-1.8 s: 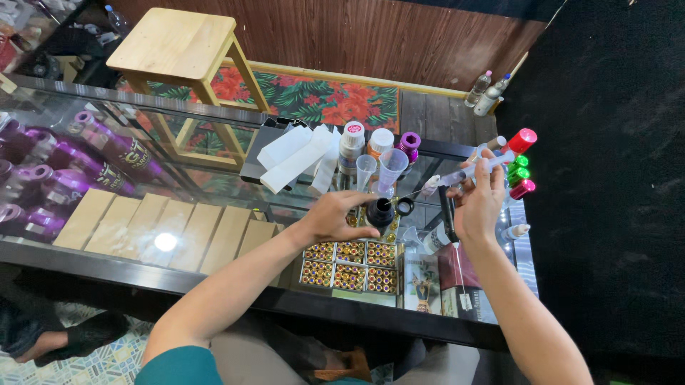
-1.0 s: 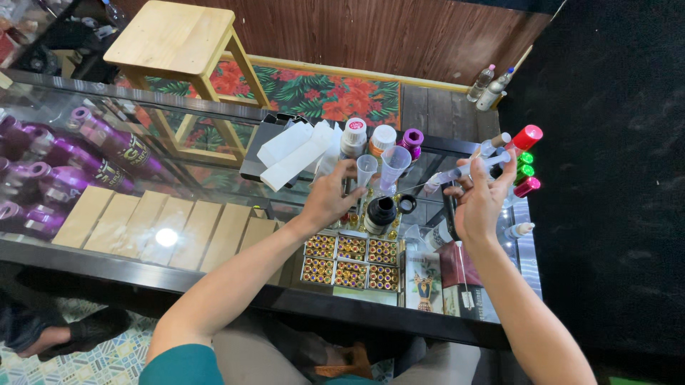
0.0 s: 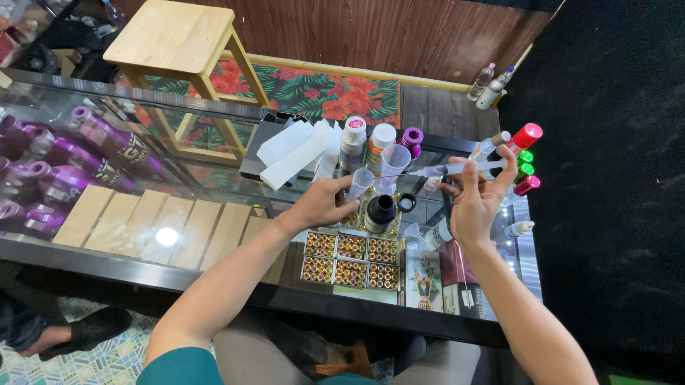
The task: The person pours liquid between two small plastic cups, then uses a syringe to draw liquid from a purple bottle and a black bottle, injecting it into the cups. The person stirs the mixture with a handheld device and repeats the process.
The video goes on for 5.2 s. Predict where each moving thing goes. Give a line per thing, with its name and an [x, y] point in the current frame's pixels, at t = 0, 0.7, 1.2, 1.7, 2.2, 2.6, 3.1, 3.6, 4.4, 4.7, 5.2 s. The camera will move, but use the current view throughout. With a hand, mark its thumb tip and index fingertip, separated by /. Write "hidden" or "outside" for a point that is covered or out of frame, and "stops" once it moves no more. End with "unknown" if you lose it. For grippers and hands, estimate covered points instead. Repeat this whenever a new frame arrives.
right hand: [475, 164]/[504, 149] [478, 165]/[506, 151] [482, 165]/[511, 149] [486, 165]/[512, 150] [488, 165]/[511, 151] [489, 165]/[509, 151] [489, 165]/[505, 152] [490, 166]/[502, 153] [489, 166]/[494, 155] stops

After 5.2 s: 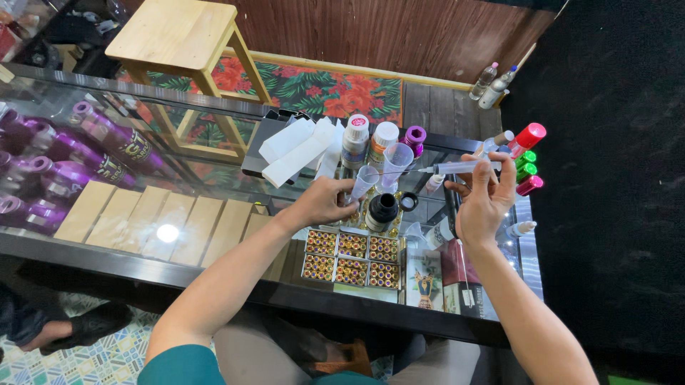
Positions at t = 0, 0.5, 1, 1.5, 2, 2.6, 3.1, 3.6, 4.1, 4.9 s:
small narrow plastic measuring cup: [364, 183] [364, 183] [357, 179] [358, 173] stops
black screw cap: [408, 202] [408, 202] [408, 202] [408, 202] [407, 202] [407, 203] [413, 195] [410, 187] stops
left hand: [358, 207]/[355, 199] [358, 205]/[354, 198] [358, 202]/[354, 190] [356, 199]/[348, 187] [360, 208]/[353, 208] [369, 233]/[372, 205] [370, 231]/[375, 202] [370, 228]/[376, 201] [379, 227]/[384, 197] [389, 218]/[393, 190]
right hand: [489, 166]/[493, 156] [492, 164]/[499, 153] [430, 186]/[433, 170] [418, 198]/[424, 183] [404, 215]/[407, 203] [403, 217]/[411, 204] [412, 205]/[419, 187] [410, 197]/[416, 191] [401, 216]/[406, 212] [394, 206]/[391, 204]

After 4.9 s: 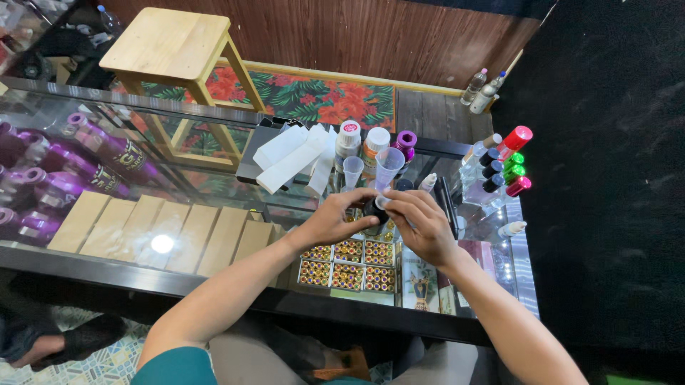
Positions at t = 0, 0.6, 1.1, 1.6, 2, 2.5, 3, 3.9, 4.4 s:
black screw cap: [404, 185] [404, 185] [404, 185] [404, 185] [404, 185] [401, 187] [402, 197] [375, 217] [377, 217]
small translucent bottle plug: [382, 201] [381, 208] [380, 213] [379, 216] [378, 217] [375, 215] [376, 215] hidden hidden
left hand: [382, 220]/[386, 193] [382, 227]/[392, 201] [376, 211]/[392, 204] [376, 211]/[393, 203] [374, 210]/[393, 204] [381, 250]/[389, 208] [378, 252]/[385, 212] stops
right hand: [387, 208]/[383, 206] [393, 198]/[372, 191] [385, 205]/[366, 204] [378, 203]/[364, 206] [379, 202]/[365, 206] [406, 200]/[406, 188] [404, 202]/[404, 198] [375, 230]/[379, 210] [377, 231]/[383, 208]

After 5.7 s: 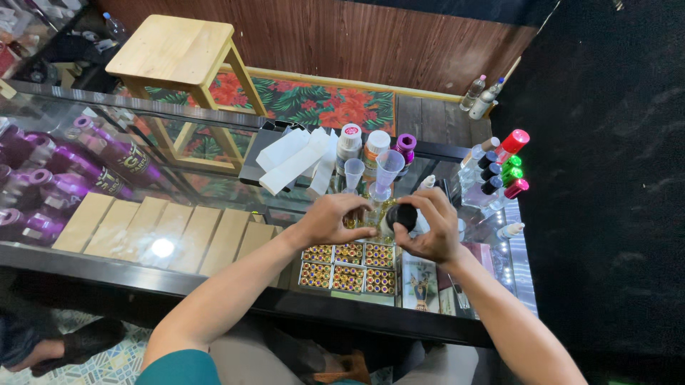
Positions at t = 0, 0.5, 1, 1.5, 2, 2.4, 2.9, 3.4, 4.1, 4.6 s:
small narrow plastic measuring cup: [353, 175] [353, 176] [353, 176] [352, 176] [352, 176] [353, 177] [355, 179] [356, 182] [362, 184] [365, 183]
wider translucent plastic measuring cup: [386, 172] [386, 172] [386, 172] [386, 172] [386, 172] [391, 179] [394, 182] [400, 187] [396, 191] [395, 192]
black bottle with pale label: [399, 219] [426, 160] [421, 163] [425, 159] stops
black screw cap: [405, 216] [427, 177] [432, 156] [432, 149] stops
left hand: [376, 234]/[375, 209] [357, 204]/[337, 193] [357, 202]/[342, 184] [356, 199]/[344, 179] [354, 197]/[348, 168] [353, 189]/[351, 157] [358, 190]/[350, 162] [360, 191]/[354, 169] [358, 192]/[363, 179] [357, 188]/[365, 178]
right hand: [392, 221]/[399, 202] [425, 180]/[427, 164] [433, 165]/[433, 141] [433, 164]/[442, 140] [384, 193]/[405, 153] [388, 198]/[400, 157] [378, 196]/[400, 165] [398, 201]/[401, 170] [398, 206]/[395, 177] [398, 207]/[394, 177]

